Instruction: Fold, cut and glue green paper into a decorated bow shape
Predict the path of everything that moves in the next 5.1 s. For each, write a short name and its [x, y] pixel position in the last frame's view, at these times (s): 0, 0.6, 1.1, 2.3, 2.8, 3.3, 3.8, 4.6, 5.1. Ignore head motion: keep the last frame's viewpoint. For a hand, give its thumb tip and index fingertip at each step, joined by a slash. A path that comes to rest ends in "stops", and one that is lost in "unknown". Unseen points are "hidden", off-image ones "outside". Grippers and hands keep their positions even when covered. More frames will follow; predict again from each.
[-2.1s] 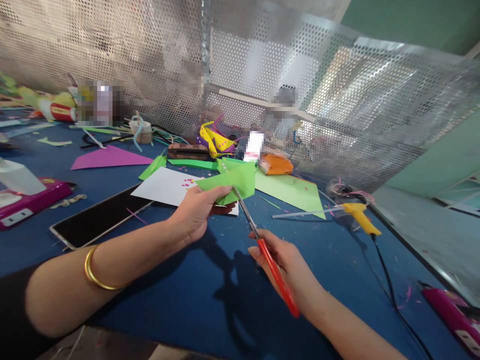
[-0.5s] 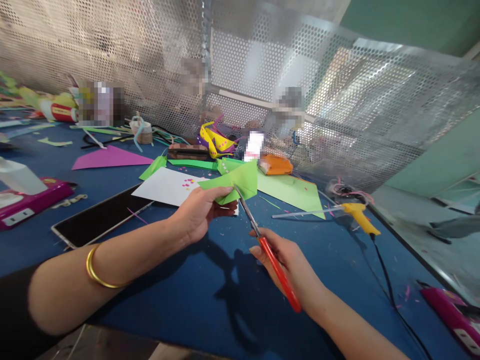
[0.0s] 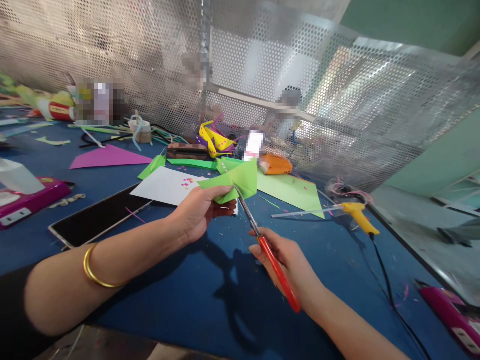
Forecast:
folded green paper: [236, 181] [229, 174] [242, 198] [253, 251] stops
red and yellow handled scissors: [262, 240] [265, 236] [305, 246] stops
left hand: [233, 189]/[234, 190] [228, 182]/[228, 184] [244, 203]/[240, 205] [249, 254]/[251, 255] [249, 255]/[251, 253] [253, 249]/[252, 253] [256, 247]/[250, 250] [250, 245]/[253, 248] [254, 245]/[255, 248]
right hand: [248, 247]/[247, 239] [255, 250]/[257, 236] [313, 254]/[306, 242] [270, 262]/[266, 262] [268, 255]/[263, 260] [269, 253]/[272, 260] [270, 250]/[275, 256] [263, 254]/[268, 256] [269, 250]/[268, 254]

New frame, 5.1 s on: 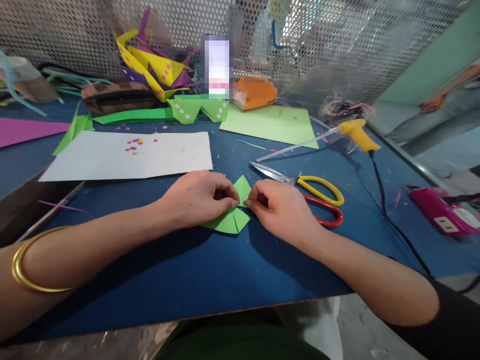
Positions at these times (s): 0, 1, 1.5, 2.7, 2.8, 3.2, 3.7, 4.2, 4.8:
right hand: [253, 202]/[252, 205] [250, 202]/[249, 191] [254, 201]/[250, 191] [247, 231]/[239, 219] [246, 232]/[239, 222] [260, 236]/[244, 215] [268, 240]/[249, 218] [247, 235]/[236, 216] [249, 241]/[238, 217]

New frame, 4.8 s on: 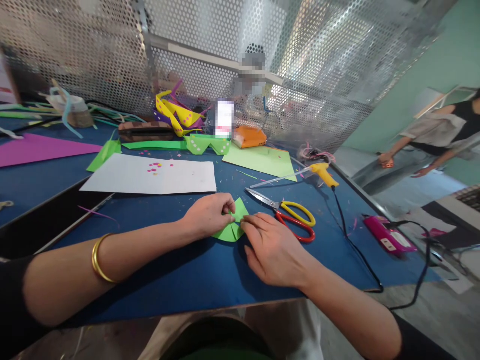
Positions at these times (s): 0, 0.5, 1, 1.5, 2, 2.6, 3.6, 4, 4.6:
folded green paper: [235, 223] [232, 223] [236, 222] [235, 222] [234, 221] [244, 210] [247, 223] [243, 228] [238, 227]
left hand: [232, 218]/[232, 215] [231, 217]/[232, 214] [232, 217]/[231, 214] [231, 217]/[230, 214] [231, 218]/[230, 215] [237, 219]/[237, 217] [229, 225]/[235, 225] [228, 236]/[232, 242] [227, 237]/[225, 242]
right hand: [246, 246]/[238, 229] [244, 249]/[237, 227] [247, 247]/[240, 229] [257, 248]/[249, 228] [251, 223]/[248, 225] [250, 223]/[248, 221] [244, 217]/[243, 207] [243, 222]/[241, 210] [239, 229]/[239, 231]

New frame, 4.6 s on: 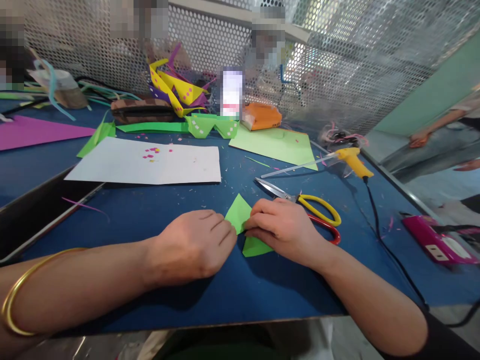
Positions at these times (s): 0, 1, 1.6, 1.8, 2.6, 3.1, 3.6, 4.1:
left hand: [230, 239]/[229, 243] [226, 223]/[230, 232] [234, 223]/[229, 228] [233, 222]/[229, 227] [230, 217]/[222, 225] [231, 215]/[220, 222] [232, 221]/[221, 220] [230, 225]/[225, 222]

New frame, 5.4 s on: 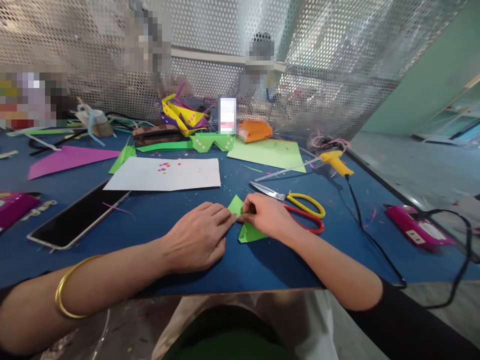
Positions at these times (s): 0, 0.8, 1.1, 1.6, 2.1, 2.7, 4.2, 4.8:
folded green paper: [242, 219] [243, 220] [242, 219] [242, 219] [249, 209] [246, 213] [226, 199] [222, 198]
yellow hot glue gun: [335, 161] [335, 161] [335, 161] [335, 161] [335, 161] [335, 161] [330, 157] [358, 138]
left hand: [226, 236]/[240, 225] [227, 236]/[236, 226] [227, 239]/[233, 232] [234, 222]/[227, 209] [239, 195]/[233, 198] [238, 196]/[235, 208] [230, 186]/[223, 192] [231, 187]/[226, 189]
right hand: [240, 218]/[245, 215] [236, 217]/[247, 215] [237, 219]/[246, 214] [237, 220]/[244, 204] [237, 205]/[243, 194] [236, 204]/[240, 193] [327, 168]/[332, 163] [348, 147]/[355, 148]

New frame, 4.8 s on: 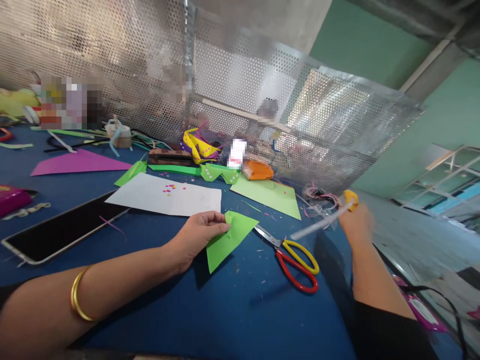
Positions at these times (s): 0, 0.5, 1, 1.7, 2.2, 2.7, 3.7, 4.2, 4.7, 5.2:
folded green paper: [229, 236] [227, 234] [230, 233] [228, 235] [236, 248] [225, 243] stops
yellow hot glue gun: [350, 199] [303, 212] [288, 219] [279, 225] [279, 222] [269, 221] [267, 234] [272, 238] [277, 242] [275, 244]
left hand: [237, 225]/[230, 225] [234, 221]/[230, 226] [235, 220]/[230, 221] [236, 220]/[230, 223] [250, 241]/[244, 239] [282, 256]/[283, 244] [273, 273]/[274, 260] [275, 278]/[277, 268] [279, 287]/[281, 270] [277, 284]/[279, 268]
right hand: [342, 205]/[348, 206] [298, 213]/[290, 212] [276, 223]/[269, 222] [267, 233]/[263, 245] [268, 228]/[255, 222] [257, 227]/[241, 219] [302, 254]/[301, 251] [306, 261]/[307, 260] [282, 274]/[289, 244] [279, 263]/[285, 245]

